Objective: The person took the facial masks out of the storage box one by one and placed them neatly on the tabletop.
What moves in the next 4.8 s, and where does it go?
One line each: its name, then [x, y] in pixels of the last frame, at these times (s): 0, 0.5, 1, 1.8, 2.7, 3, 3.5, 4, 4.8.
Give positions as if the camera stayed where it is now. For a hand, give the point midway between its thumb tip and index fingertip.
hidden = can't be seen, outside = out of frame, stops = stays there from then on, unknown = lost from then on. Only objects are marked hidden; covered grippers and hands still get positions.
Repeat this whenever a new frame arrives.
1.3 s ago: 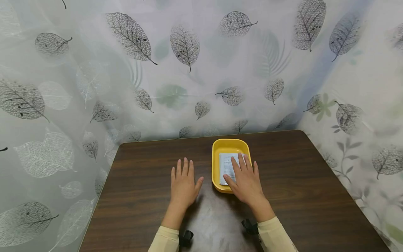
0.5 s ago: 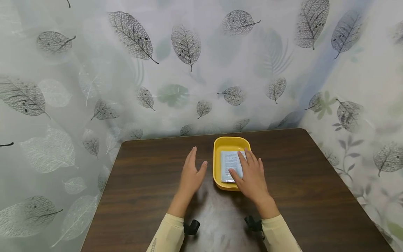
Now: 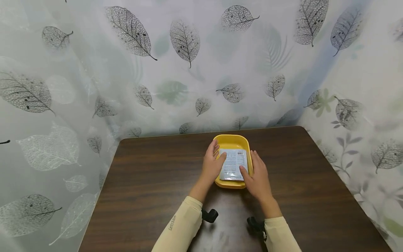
light blue facial mask packet: [233, 165] [233, 165] [235, 166] [235, 166] [237, 163] [238, 162] [237, 161] [239, 163] [224, 149]
left hand: [223, 146] [231, 154] [231, 156] [232, 158] [234, 157] [235, 158] [231, 158] [236, 159] [217, 146]
right hand: [247, 159] [251, 167] [250, 171] stops

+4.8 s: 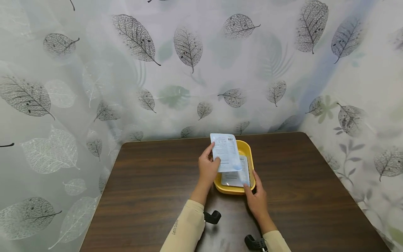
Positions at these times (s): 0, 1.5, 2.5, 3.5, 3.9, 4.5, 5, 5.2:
light blue facial mask packet: [225, 153] [199, 165] hidden [200, 165] stops
left hand: [218, 150] [195, 163] unknown

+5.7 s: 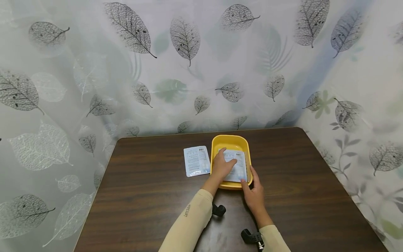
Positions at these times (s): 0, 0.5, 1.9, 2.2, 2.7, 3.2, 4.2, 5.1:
light blue facial mask packet: [234, 166] [235, 164] [235, 160] [234, 158] [232, 155] [229, 148] [207, 136] [191, 148]
left hand: [233, 154] [234, 153] [235, 153] [235, 152] [232, 150] [228, 143] [203, 131] [186, 142]

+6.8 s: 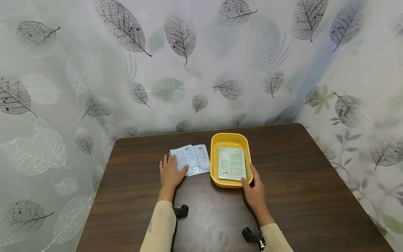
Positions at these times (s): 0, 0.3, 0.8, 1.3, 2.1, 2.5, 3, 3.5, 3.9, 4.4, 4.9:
left hand: [183, 160] [182, 160] [182, 160] [182, 160] [186, 143] [203, 139] [227, 147] [235, 153] [235, 156] [234, 152] [237, 154]

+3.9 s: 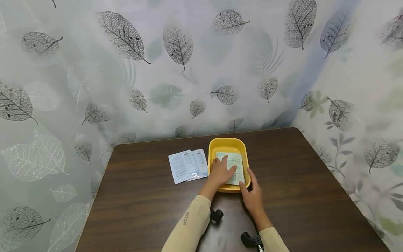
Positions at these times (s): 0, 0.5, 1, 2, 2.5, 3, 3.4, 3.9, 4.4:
light green facial mask packet: [230, 168] [232, 168] [232, 168] [232, 163] [231, 162] [226, 156] [220, 152] [210, 147] [199, 145]
left hand: [233, 160] [231, 156] [234, 158] [232, 156] [230, 154] [224, 148] [217, 144] [206, 139] [195, 137]

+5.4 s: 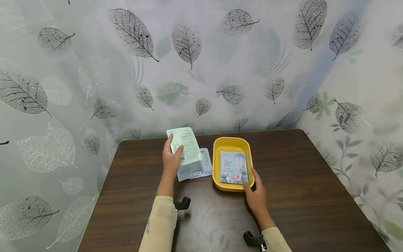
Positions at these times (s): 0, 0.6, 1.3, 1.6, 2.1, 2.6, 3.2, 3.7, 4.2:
light green facial mask packet: [184, 146] [175, 153] [173, 163] stops
left hand: [179, 140] [170, 146] [167, 156] [168, 160] [169, 161] unknown

